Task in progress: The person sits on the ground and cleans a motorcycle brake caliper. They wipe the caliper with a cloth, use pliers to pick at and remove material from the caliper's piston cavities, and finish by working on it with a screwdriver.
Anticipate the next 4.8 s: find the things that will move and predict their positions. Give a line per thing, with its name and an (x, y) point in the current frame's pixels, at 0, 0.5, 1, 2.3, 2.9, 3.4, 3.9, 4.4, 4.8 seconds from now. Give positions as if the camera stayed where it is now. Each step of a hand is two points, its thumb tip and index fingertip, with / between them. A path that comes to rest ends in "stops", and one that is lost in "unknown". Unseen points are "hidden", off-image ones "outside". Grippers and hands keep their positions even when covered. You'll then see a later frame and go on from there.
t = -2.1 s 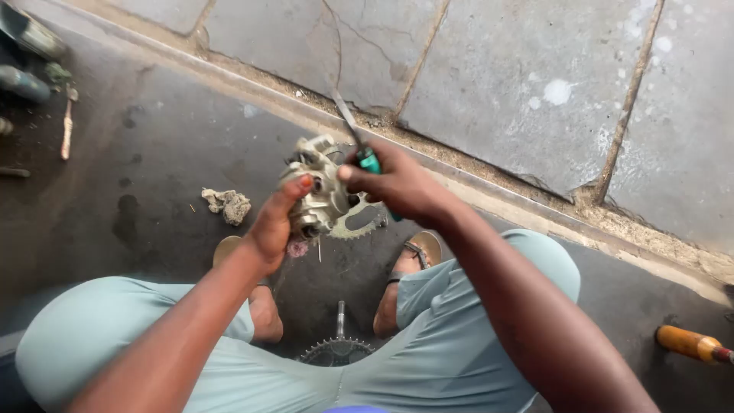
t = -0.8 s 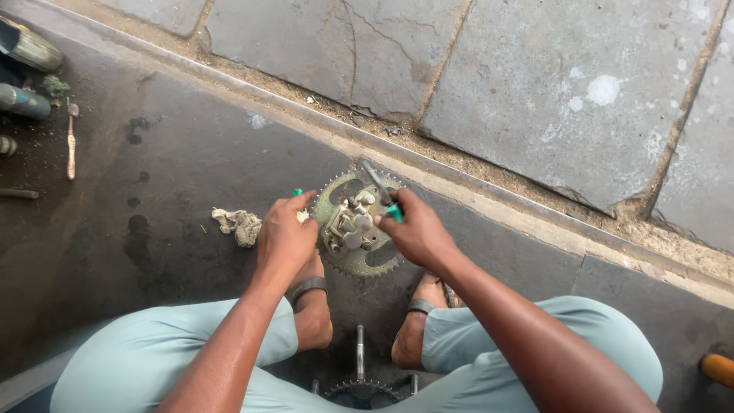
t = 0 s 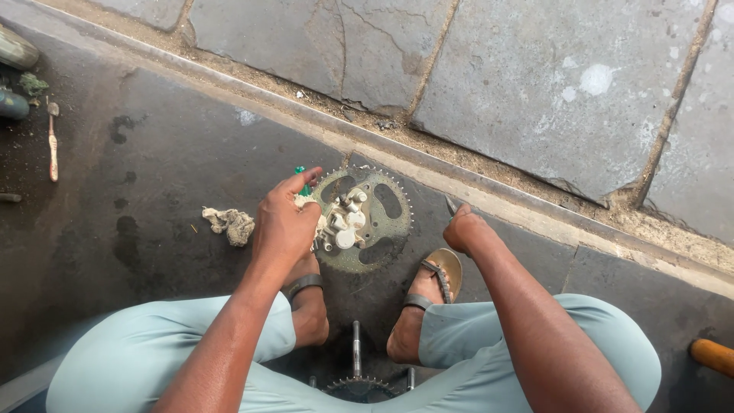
metal brake caliper: (343, 221) (343, 221) (351, 210) (348, 201) (325, 196) (328, 195) (328, 195) (332, 203) (331, 203)
teal-handled needle-nose pliers: (454, 211) (385, 184) (386, 199) (394, 218) (400, 225) (363, 225) (364, 225) (374, 226) (367, 231)
green-handled screwdriver: (303, 180) (319, 208) hidden (314, 193) (306, 190) (307, 191) (310, 192) (316, 186) (317, 190)
off-white cleaning rag: (310, 212) (319, 222) (327, 230) (332, 214) (324, 201) (323, 200) (328, 200) (335, 201) (341, 204)
left hand: (310, 208)/(316, 170) (329, 241)/(330, 211) (350, 246)/(327, 206) (360, 226)/(331, 184) (352, 205)/(322, 188) (345, 202)/(325, 187) (347, 204)/(324, 186) (356, 213)/(333, 182) (367, 234)/(330, 179)
right hand: (458, 227)/(468, 211) (389, 209)/(388, 176) (377, 216)/(393, 198) (380, 203)/(380, 205) (408, 260)/(403, 245) (381, 255)/(366, 242) (385, 251)/(369, 242) (400, 253)/(389, 240) (392, 264)/(384, 245)

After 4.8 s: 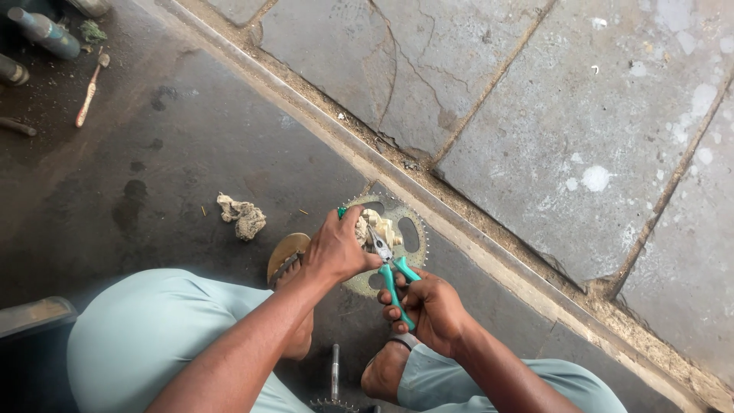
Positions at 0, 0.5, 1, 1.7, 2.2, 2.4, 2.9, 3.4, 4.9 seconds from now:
metal brake caliper: (380, 231) (378, 232) (382, 232) (376, 235) (377, 241) (336, 212) (372, 240) (372, 245) (381, 255)
teal-handled needle-nose pliers: (390, 263) (388, 270) (391, 272) (398, 272) (393, 279) (418, 352) (455, 310) (480, 270) hidden
green-handled screwdriver: (342, 212) (344, 211) (349, 208) (343, 208) (344, 211) (293, 188) (337, 207) (331, 218) (341, 217)
off-white cleaning rag: (361, 231) (364, 232) (365, 235) (363, 233) (364, 237) (317, 205) (352, 230) (351, 228) (361, 229)
left hand: (380, 265)/(356, 205) (378, 261)/(352, 222) (377, 267)/(361, 218) (382, 266)/(356, 209) (387, 269)/(358, 214) (358, 227)/(309, 193) (385, 260)/(348, 207) (388, 252)/(339, 218) (392, 248)/(346, 216)
right hand: (408, 300)/(403, 280) (401, 306)/(397, 295) (413, 313)/(410, 296) (408, 316)/(408, 294) (404, 310)/(401, 307) (420, 384)/(413, 373) (457, 368)/(455, 345) (490, 286)/(490, 292) (396, 279)/(418, 237)

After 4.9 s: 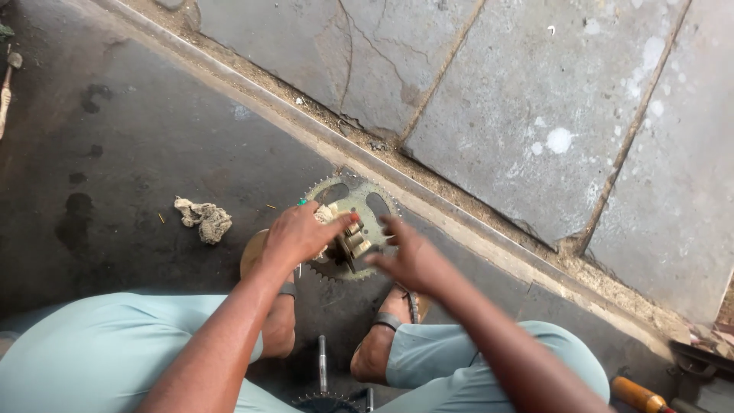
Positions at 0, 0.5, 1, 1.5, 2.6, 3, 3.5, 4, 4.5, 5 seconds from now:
metal brake caliper: (349, 239) (366, 234) (356, 221) (360, 223) (362, 215) (362, 216) (363, 218) (384, 196) (380, 205) (380, 191)
green-handled screwdriver: (303, 203) (284, 165) (296, 167) (312, 175) (338, 206) (335, 204) (337, 207) (335, 166) (344, 169) (321, 183)
off-white cleaning rag: (326, 213) (307, 217) (318, 219) (320, 214) (323, 233) (324, 239) (332, 231) (343, 221) (341, 230) (338, 227)
left hand: (359, 230)/(309, 201) (296, 187)/(302, 175) (322, 185)/(319, 174) (317, 184)/(325, 136) (340, 211)/(334, 207) (343, 212)/(336, 204) (343, 216)/(339, 207) (347, 179)/(354, 168) (367, 189)/(367, 159) (340, 207)/(369, 158)
right hand: (366, 261)/(384, 216) (381, 232)/(376, 219) (371, 248)/(373, 206) (366, 256)/(364, 227) (372, 242)/(368, 199) (375, 240)/(370, 199) (373, 239)/(368, 200) (397, 195)/(396, 173) (402, 203)/(393, 177) (383, 216)/(404, 175)

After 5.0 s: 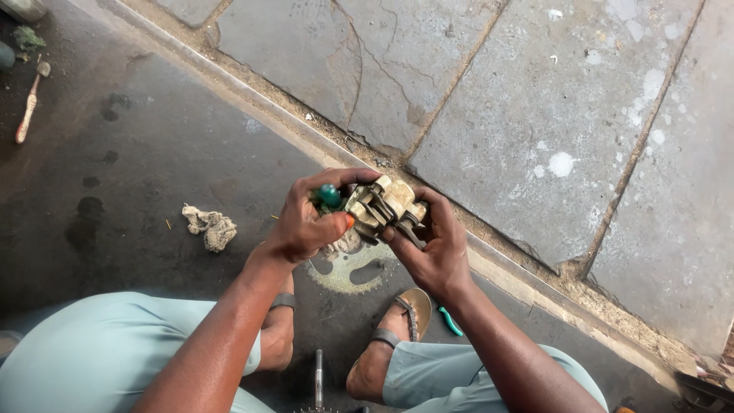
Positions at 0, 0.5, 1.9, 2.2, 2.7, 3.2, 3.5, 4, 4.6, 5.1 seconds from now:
metal brake caliper: (384, 208) (388, 213) (366, 243) (368, 237) (364, 236) (361, 232) (364, 234) (378, 249) (364, 247) (363, 246)
green-handled screwdriver: (328, 197) (312, 202) (332, 225) (332, 215) (326, 178) (342, 182) (337, 168) (415, 182) (363, 224) (360, 228)
off-white cleaning rag: (342, 241) (335, 256) (337, 274) (333, 263) (335, 222) (339, 219) (337, 212) (339, 258) (340, 302) (352, 292)
left hand: (345, 221)/(375, 176) (355, 219)/(371, 173) (361, 230)/(347, 226) (357, 225)/(342, 229) (344, 183)/(335, 185) (355, 194)/(350, 177) (356, 185)/(350, 171) (383, 225)/(385, 171) (363, 268)/(337, 250) (365, 252)/(352, 250)
right hand: (386, 232)/(408, 194) (386, 239)/(418, 195) (370, 235)/(388, 220) (361, 259)/(383, 213) (354, 262)/(376, 216) (363, 265)/(370, 210) (357, 242)/(371, 196) (416, 194)/(418, 173) (368, 230)/(365, 210) (365, 237)/(358, 216)

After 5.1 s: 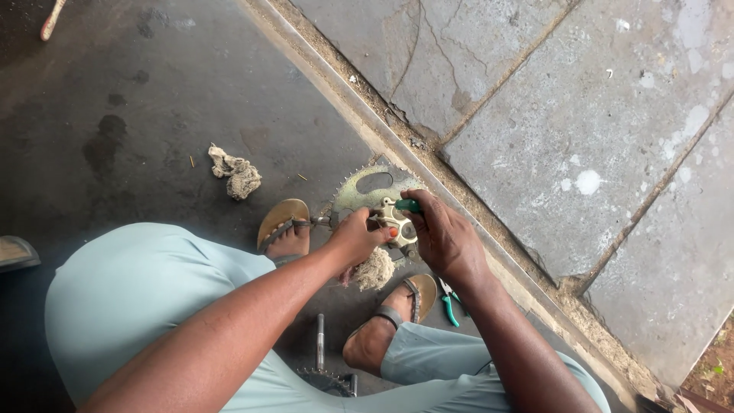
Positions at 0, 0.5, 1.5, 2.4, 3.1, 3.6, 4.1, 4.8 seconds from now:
metal brake caliper: (393, 225) (392, 227) (397, 220) (399, 221) (446, 245) (472, 277) (492, 291) (440, 250)
green-handled screwdriver: (406, 206) (403, 207) (413, 204) (436, 198) (469, 250) (489, 267) (513, 289) hidden
off-white cleaning rag: (373, 270) (375, 266) (368, 247) hidden hidden (416, 307) (386, 309) (402, 323)
small metal caliper pin: hidden hidden hidden hidden hidden hidden (459, 259) (475, 237)
left hand: (395, 232)/(378, 226) (396, 233)/(380, 222) (372, 206)/(372, 185) (373, 198)/(382, 196) (407, 218)/(406, 217) (449, 251)/(460, 237) (421, 254)/(432, 221) (407, 261)/(421, 239)
right hand: (409, 217)/(408, 194) (403, 217)/(405, 197) (411, 215)/(416, 196) (404, 202)/(435, 170) (428, 288)/(457, 210) (434, 313)/(489, 232) (445, 292)/(513, 274) (456, 327)/(496, 311)

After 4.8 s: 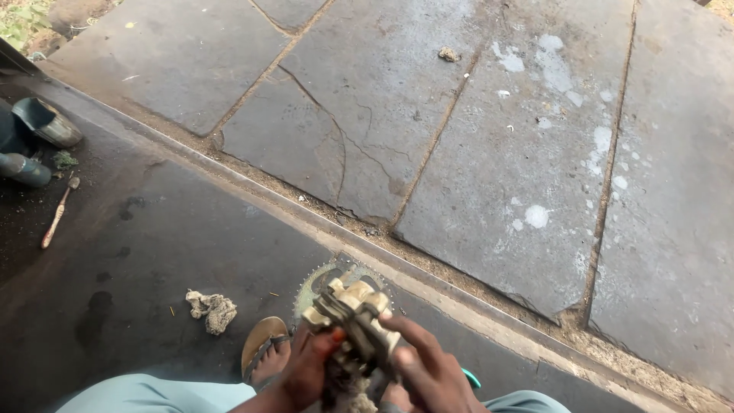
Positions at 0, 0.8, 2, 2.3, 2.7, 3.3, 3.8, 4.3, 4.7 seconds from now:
metal brake caliper: (351, 315) (344, 359) (293, 337) (317, 323) (332, 320) (337, 296) (378, 328) (357, 342) (308, 322)
off-white cleaning rag: (350, 396) outside (288, 409) (297, 407) (312, 406) (352, 388) (353, 390) outside (330, 393)
small metal caliper pin: (384, 298) (405, 282) (398, 318) stops
left hand: (336, 335)/(355, 315) (325, 325)/(365, 339) (261, 311)/(293, 313) (297, 293)/(321, 320) (329, 313)/(338, 303) (301, 330)/(313, 302) (330, 325)/(349, 308) (348, 333)/(382, 353) (296, 339)/(328, 276)
right hand: (390, 382)/(398, 352) (416, 277)/(413, 288) (413, 309)/(416, 311) (430, 242)/(429, 239) (378, 344)/(382, 326) (411, 322)/(369, 298) (451, 319)/(384, 294) (399, 364)/(414, 271) (360, 365)/(345, 340)

